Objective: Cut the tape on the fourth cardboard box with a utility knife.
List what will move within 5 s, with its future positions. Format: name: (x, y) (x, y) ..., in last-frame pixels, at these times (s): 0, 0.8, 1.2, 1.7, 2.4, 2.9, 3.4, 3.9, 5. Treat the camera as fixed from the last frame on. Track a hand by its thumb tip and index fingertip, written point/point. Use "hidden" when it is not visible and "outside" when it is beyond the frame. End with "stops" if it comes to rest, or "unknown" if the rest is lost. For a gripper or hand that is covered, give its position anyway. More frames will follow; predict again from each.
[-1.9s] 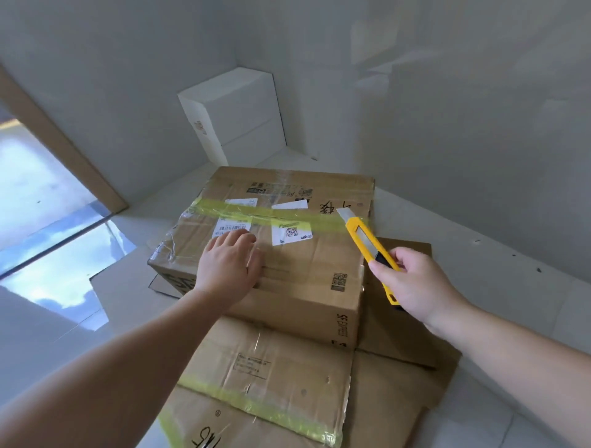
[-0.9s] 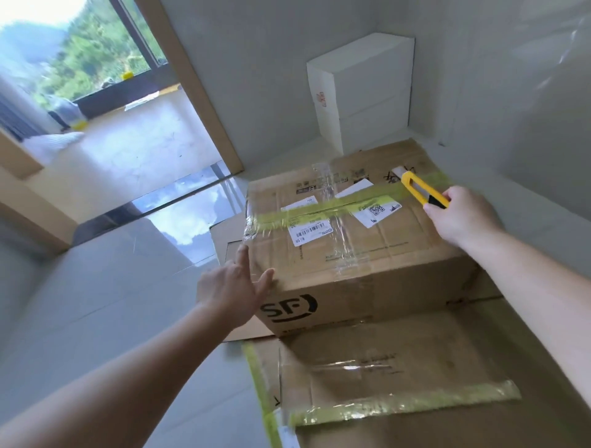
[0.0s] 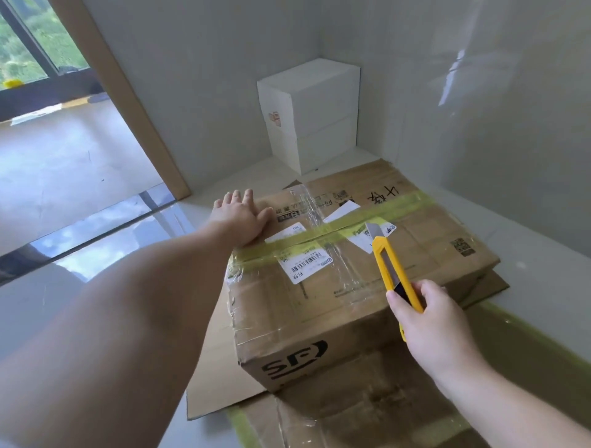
brown cardboard box with yellow tape: (346, 268) (324, 251) (355, 258) (350, 267) (382, 252) stops
yellow utility knife: (395, 275) (378, 230) (441, 282) (454, 222) (525, 277) (516, 290) (505, 311) (489, 322) (495, 322)
left hand: (269, 208)/(247, 189) (269, 267)/(245, 244) (307, 292)/(277, 263) (346, 344)/(306, 319) (403, 334)/(373, 330) (410, 332)/(378, 328) (407, 328)/(378, 331) (405, 326)/(383, 337) (408, 322)/(382, 333)
right hand: (388, 287)/(396, 299) (375, 240)/(384, 245) (436, 289)/(446, 300) (455, 234)/(463, 243) (526, 270)/(520, 258) (516, 283)/(512, 266) (497, 300)/(489, 291) (480, 318)/(472, 298) (490, 316)/(471, 295)

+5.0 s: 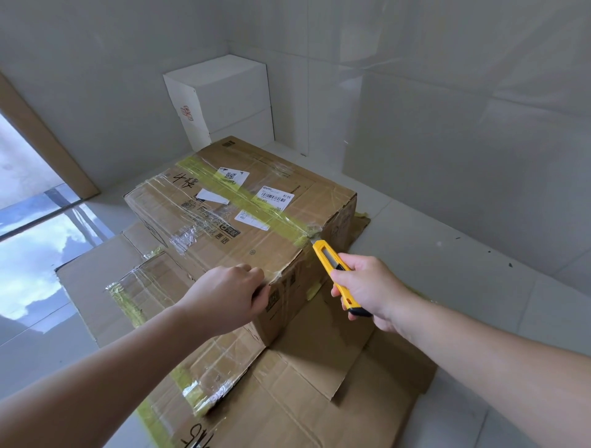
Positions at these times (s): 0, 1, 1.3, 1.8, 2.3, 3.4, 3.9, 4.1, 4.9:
yellow utility knife: (338, 273) (331, 282) (331, 284) (330, 296) (312, 294) (309, 283) (321, 270) (327, 256) (351, 244)
left hand: (269, 282)/(249, 294) (264, 284)/(248, 296) (266, 281)/(250, 293) (261, 296)/(244, 299) (262, 300)/(242, 300) (263, 283)/(252, 290) (264, 285)/(251, 291) (264, 284)/(253, 291) (268, 292)/(250, 305)
right hand: (331, 268)/(325, 255) (320, 277)/(315, 272) (319, 278)/(315, 271) (348, 316)/(327, 290) (324, 311)/(303, 287) (313, 291)/(294, 263) (325, 277)/(309, 253) (330, 260)/(317, 236) (357, 249)/(357, 242)

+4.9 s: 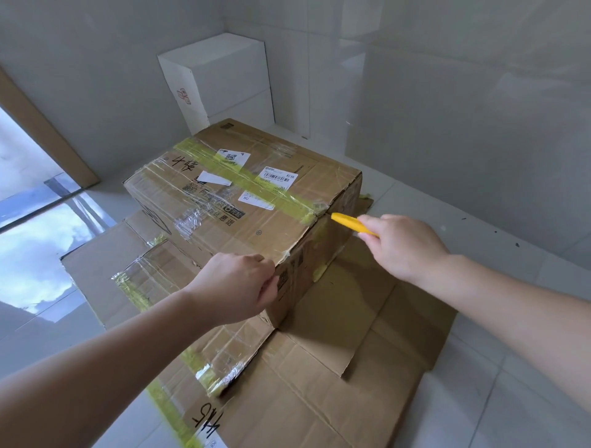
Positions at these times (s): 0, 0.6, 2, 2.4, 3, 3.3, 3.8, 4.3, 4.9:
brown cardboard box with yellow tape: (248, 205) (250, 204) (273, 238) (272, 238) (271, 241) stops
yellow utility knife: (356, 224) (372, 227) (219, 176) (216, 181) (216, 181) (213, 181) (212, 180) (213, 182) (206, 180)
left hand: (272, 273)/(255, 286) (274, 257)/(271, 262) (189, 185)/(188, 191) (184, 181)/(190, 187) stops
right hand: (362, 228)/(362, 222) (371, 226)/(376, 246) (224, 176)/(223, 170) (221, 182)/(213, 169) (223, 181)/(215, 165) (219, 181)/(209, 166) (216, 176)/(206, 167) (219, 180)/(212, 174) (217, 179)/(213, 180)

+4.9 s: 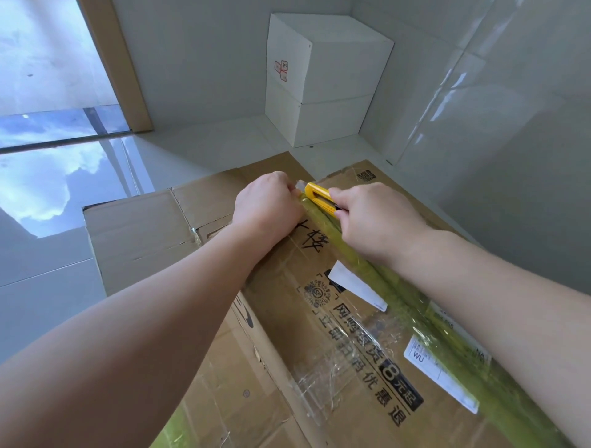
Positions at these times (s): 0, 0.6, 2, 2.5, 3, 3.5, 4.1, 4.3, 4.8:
brown cardboard box with yellow tape: (382, 316) (382, 317) (393, 324) (391, 324) (390, 323) (393, 328) (392, 333) (391, 332) (395, 339)
yellow utility knife: (325, 200) (332, 212) (367, 232) (387, 256) (398, 269) (416, 286) (436, 310) (446, 322) (483, 362)
left hand: (290, 186)/(289, 194) (291, 185)/(291, 191) (301, 184)/(301, 190) (300, 185)/(300, 191) (300, 185)/(300, 190) (339, 237)/(368, 237) (348, 260)/(375, 264) (346, 261)/(374, 264) (369, 279)/(396, 288)
right hand: (344, 206)/(333, 202) (348, 219)/(334, 190) (383, 236)/(371, 224) (400, 259)/(377, 227) (412, 275)/(390, 240) (434, 297)/(407, 255) (453, 317)/(423, 272) (465, 333)/(433, 286) (512, 397)/(478, 345)

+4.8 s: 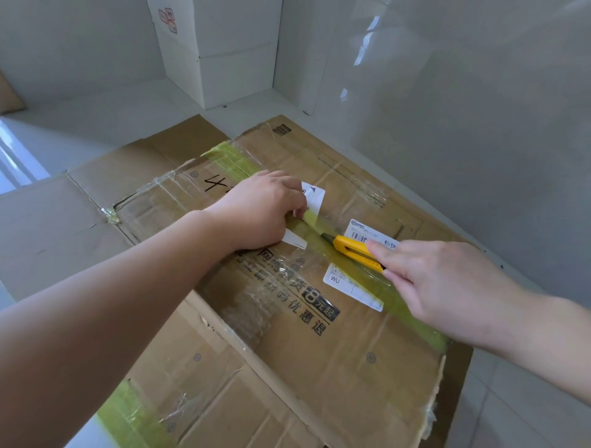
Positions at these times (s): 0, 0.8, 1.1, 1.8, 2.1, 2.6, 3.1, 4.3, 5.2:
brown cardboard box with yellow tape: (303, 259) (298, 256) (294, 259) (289, 253) (289, 253) (286, 251) (283, 255) (272, 248) (272, 248)
yellow utility knife: (364, 254) (420, 291) (451, 311) (555, 371) (549, 372) outside outside outside outside
left hand: (272, 212)/(298, 216) (301, 235)/(320, 235) (319, 242)/(337, 242) (332, 250)/(347, 256) (362, 276)/(378, 277) (373, 284)/(385, 281) (390, 301)/(399, 302) (580, 358)/(537, 344) outside
right hand: (383, 273)/(361, 243) (413, 289)/(381, 254) (431, 300)/(395, 262) (484, 338)/(443, 292) (482, 336)/(443, 293) (524, 367)/(474, 316) (559, 394)/(506, 342) outside outside

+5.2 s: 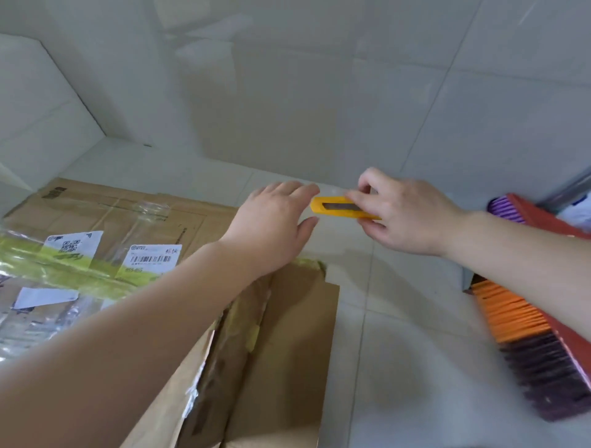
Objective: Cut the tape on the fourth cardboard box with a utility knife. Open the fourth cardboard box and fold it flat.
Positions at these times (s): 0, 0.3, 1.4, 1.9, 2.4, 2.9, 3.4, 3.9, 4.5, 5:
brown cardboard box with yellow tape: (120, 296) (120, 296) (120, 296) (143, 309) (144, 307) (140, 310) (136, 305) (157, 271) (167, 275) (147, 304)
yellow utility knife: (347, 207) (386, 205) (361, 206) hidden hidden hidden hidden hidden hidden hidden
left hand: (315, 212)/(319, 187) (347, 243)/(352, 227) (300, 206)/(307, 195) (85, 293)/(129, 273) (105, 299)/(144, 269) (102, 296)/(129, 280) (88, 270)/(97, 273) (125, 279)/(138, 277) (22, 267)/(41, 273) outside
right hand: (366, 224)/(356, 205) (385, 215)/(382, 213) (319, 176)/(321, 170) (132, 271)/(133, 251) (155, 275)/(137, 269) (153, 283)/(152, 269) (145, 267)/(118, 249) (191, 195)/(188, 157) (135, 240)/(141, 198) (70, 323)/(119, 315)

